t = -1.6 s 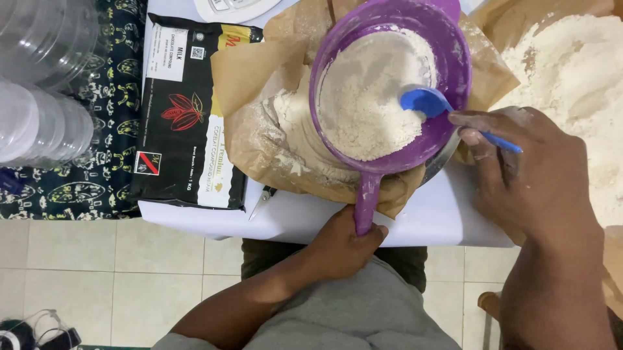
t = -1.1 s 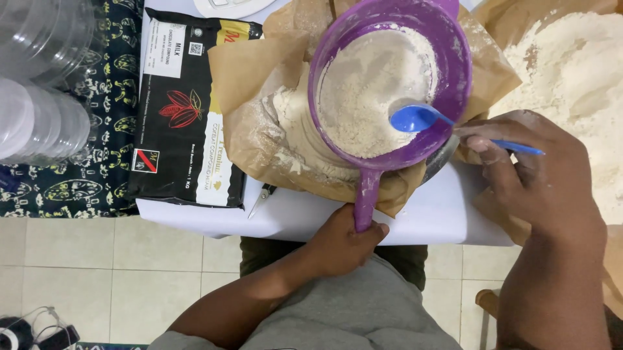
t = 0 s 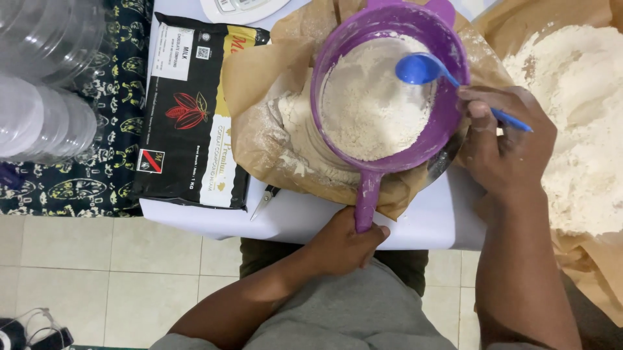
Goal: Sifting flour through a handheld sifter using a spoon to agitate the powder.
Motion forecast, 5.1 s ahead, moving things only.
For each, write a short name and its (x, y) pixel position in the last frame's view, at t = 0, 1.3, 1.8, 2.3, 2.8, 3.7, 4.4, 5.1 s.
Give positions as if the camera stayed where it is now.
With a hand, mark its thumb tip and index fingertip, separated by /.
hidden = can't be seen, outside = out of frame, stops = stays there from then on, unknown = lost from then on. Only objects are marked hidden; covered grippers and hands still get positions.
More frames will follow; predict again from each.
purple plastic sifter: (389, 87) (397, 89) (394, 90) (396, 88) (392, 87) (400, 91) (408, 91) (408, 90)
blue plastic spoon: (456, 84) (459, 99) (423, 156) (418, 131) (421, 92) (393, 136) (469, 107) (440, 148)
left hand: (386, 230)/(362, 260) (388, 230)/(365, 257) (385, 231)/(372, 260) (384, 222)/(378, 247) (389, 229)/(369, 257) (384, 231)/(363, 257) (382, 232)/(384, 232) (382, 232)/(383, 228)
right hand: (480, 104)/(465, 98) (480, 120)/(469, 102) (450, 155)/(432, 157) (437, 118)/(417, 123) (440, 124)/(421, 109) (417, 158)/(398, 147) (497, 136)/(476, 122) (465, 177)/(448, 159)

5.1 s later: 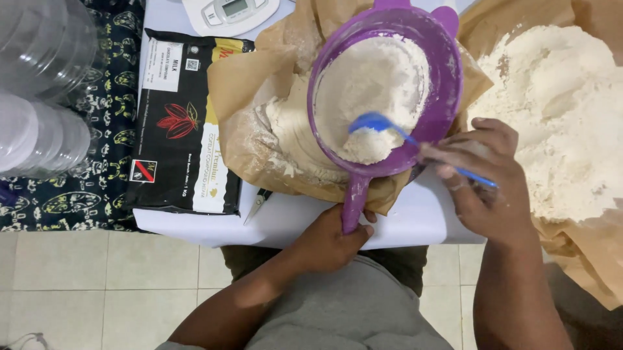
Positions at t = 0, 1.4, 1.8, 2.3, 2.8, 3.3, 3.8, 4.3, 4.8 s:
purple plastic sifter: (385, 91) (380, 89) (379, 90) (373, 88) (374, 91) (365, 88) (371, 92) (367, 100) (376, 101)
blue plastic spoon: (415, 143) (374, 91) (405, 150) (425, 120) (412, 142) (382, 139) (383, 111) (435, 95) (447, 83)
left hand: (369, 228)/(370, 224) (367, 223)/(366, 229) (371, 226)/(362, 237) (372, 225)/(355, 239) (365, 219)/(359, 244) (370, 219)/(366, 244) (372, 224)/(372, 232) (376, 237)/(370, 237) (381, 245)/(377, 244)
right hand: (440, 168)/(424, 153) (393, 110)/(379, 91) (418, 166)/(406, 151) (447, 143)/(433, 127) (427, 146)/(411, 156) (401, 127)/(375, 133) (410, 99)/(388, 100) (508, 61)/(454, 85) (510, 62)/(473, 81)

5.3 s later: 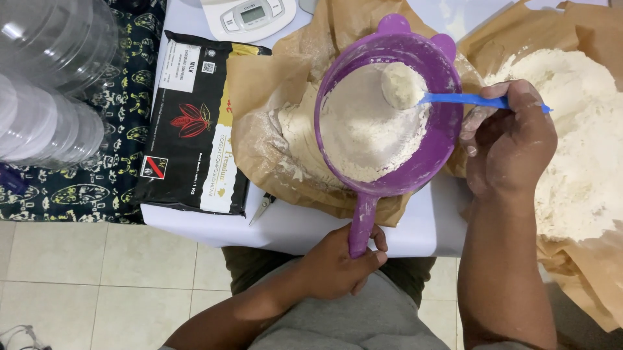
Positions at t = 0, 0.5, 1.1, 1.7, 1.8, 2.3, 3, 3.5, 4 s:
purple plastic sifter: (387, 114) (387, 115) (386, 114) (380, 111) (380, 113) (374, 114) (367, 111) (370, 110) (371, 108)
blue plastic spoon: (459, 98) (454, 101) (431, 102) (407, 111) (396, 123) (385, 127) (368, 126) (401, 112) (379, 109)
left hand: (386, 255)/(380, 253) (385, 255)/(381, 254) (385, 254)/(381, 252) (378, 251)/(377, 247) (377, 250)/(374, 248) (367, 245)/(373, 243) (365, 241)/(367, 233) stops
right hand: (518, 87)/(486, 98) (506, 84)/(477, 98) (466, 99)/(443, 109) (429, 154)/(414, 130) (423, 157)/(406, 138) (405, 153)/(389, 135) (390, 153)/(405, 174) (429, 123)/(411, 115) (398, 128)/(384, 120)

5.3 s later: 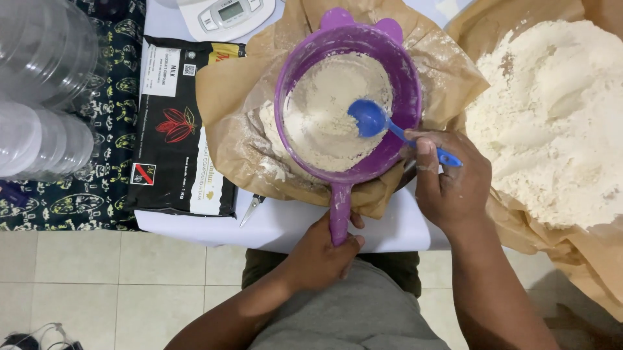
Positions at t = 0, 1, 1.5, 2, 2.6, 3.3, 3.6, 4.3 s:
blue plastic spoon: (400, 133) (402, 128) (390, 127) (412, 114) (400, 110) (337, 110) (336, 105) (400, 95)
right hand: (427, 141)/(409, 137) (429, 144)/(415, 136) (415, 138)/(403, 132) (448, 117)/(436, 118) (422, 121)/(412, 121) (356, 116)/(350, 115) (346, 115)/(347, 114) (424, 89)/(436, 85)

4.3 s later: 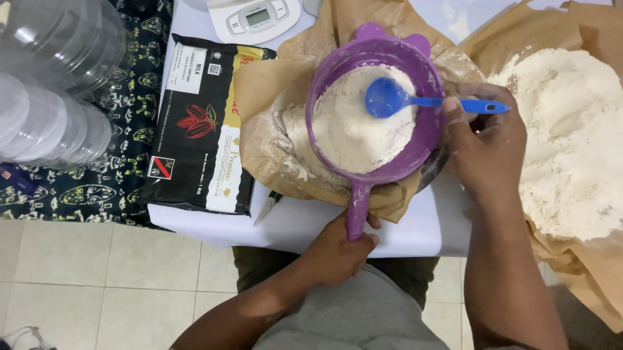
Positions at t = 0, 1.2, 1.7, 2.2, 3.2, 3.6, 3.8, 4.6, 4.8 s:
purple plastic sifter: (375, 111) (372, 106) (374, 102) (369, 103) (363, 103) (364, 104) stops
blue plastic spoon: (428, 102) (403, 126) (403, 126) (403, 126) (403, 126) (399, 122) (400, 123) (394, 116) (395, 117)
left hand: (374, 238)/(375, 231) (369, 234)/(370, 231) (368, 232)/(371, 231) (368, 233)/(369, 232) (367, 231)/(368, 229) (368, 232)/(369, 236) (368, 235)/(370, 237) (371, 235)/(369, 242) (371, 235)/(369, 244)

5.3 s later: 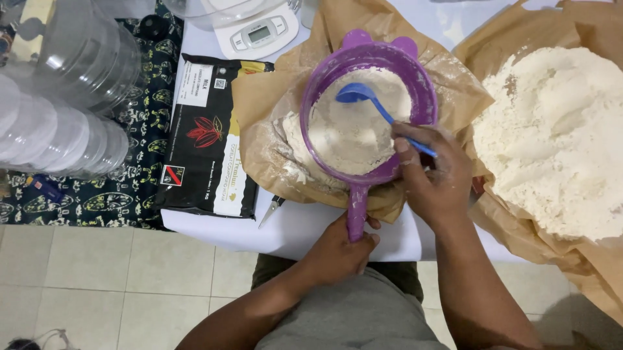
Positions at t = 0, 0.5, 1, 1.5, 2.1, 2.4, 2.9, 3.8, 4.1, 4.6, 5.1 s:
blue plastic spoon: (385, 115) (380, 107) (419, 106) (425, 97) (428, 119) (419, 105) (359, 144) (352, 150) (403, 143) (389, 106) (427, 98)
left hand: (375, 237)/(375, 244) (375, 237)/(375, 230) stops
right hand: (401, 138)/(396, 126) (409, 126)/(404, 117) (454, 119)/(445, 118) (440, 127)/(433, 115) (452, 152)/(446, 133) (427, 141)/(424, 121) (379, 168)/(371, 155) (384, 175)/(363, 163) (430, 168)/(417, 157) (405, 137)/(394, 120) (446, 132)/(438, 114)

